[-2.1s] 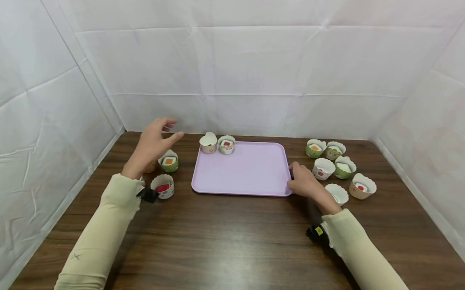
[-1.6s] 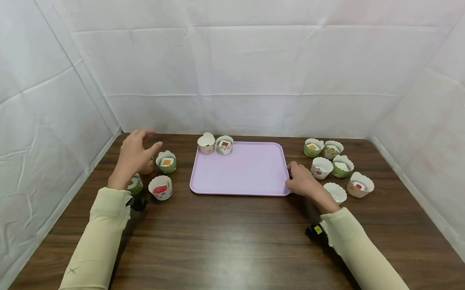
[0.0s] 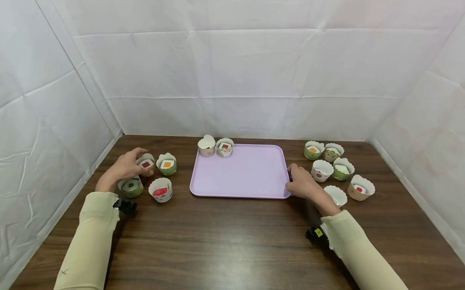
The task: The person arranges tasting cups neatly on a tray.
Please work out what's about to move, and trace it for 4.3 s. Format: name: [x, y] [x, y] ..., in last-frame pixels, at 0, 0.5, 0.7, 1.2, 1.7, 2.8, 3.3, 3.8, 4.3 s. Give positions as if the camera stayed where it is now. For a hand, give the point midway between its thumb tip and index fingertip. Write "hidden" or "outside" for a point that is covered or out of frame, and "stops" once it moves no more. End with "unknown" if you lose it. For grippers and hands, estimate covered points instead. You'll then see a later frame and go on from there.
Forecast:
pink paper cup with dark red square sample: [146, 164] [146, 164] [145, 163] [144, 159] [147, 154] [179, 147] [205, 148] [227, 143] [242, 139]
left hand: [156, 160] [153, 161] [151, 160] [151, 156] [155, 151] [186, 146] [212, 147] [232, 145] [247, 141]

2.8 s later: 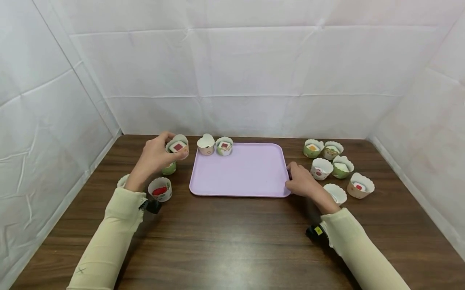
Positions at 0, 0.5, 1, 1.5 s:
pink paper cup with dark red square sample: [178, 147] [205, 147] [226, 143] [242, 138]
left hand: [186, 146] [211, 147] [231, 144] [246, 140]

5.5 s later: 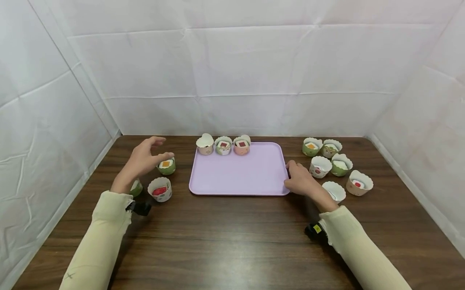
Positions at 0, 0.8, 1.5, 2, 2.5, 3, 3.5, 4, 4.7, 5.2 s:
green paper cup with orange square sample: [166, 165] [166, 165] [166, 164] [166, 164] [166, 164] [166, 163] [167, 159] [174, 156] [203, 157] [235, 153]
left hand: [174, 146] [170, 151] [174, 158] [174, 158] [174, 159] [174, 158] [174, 153] [181, 150] [211, 152] [240, 149]

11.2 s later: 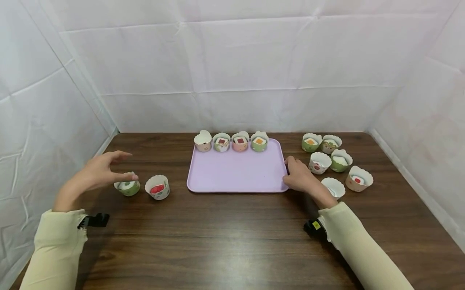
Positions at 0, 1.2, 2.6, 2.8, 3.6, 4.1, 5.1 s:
green paper cup with green-dotted white sample: [128, 184] [128, 184] [129, 174] [131, 171] [144, 158] [160, 152] [197, 149]
left hand: [141, 166] [139, 179] [139, 169] [141, 166] [153, 154] [167, 150] [204, 146]

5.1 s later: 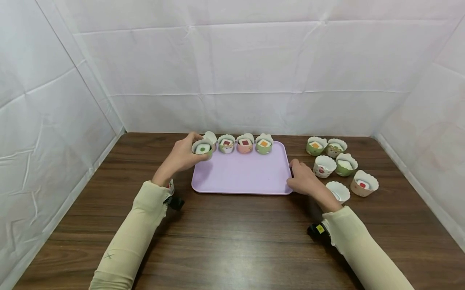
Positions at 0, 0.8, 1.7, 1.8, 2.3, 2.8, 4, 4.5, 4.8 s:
green paper cup with green-dotted white sample: [203, 150] [208, 158] stops
left hand: [209, 147] [214, 155] [211, 156] [211, 156] [211, 156] [208, 150] [171, 161] [175, 174] [177, 180]

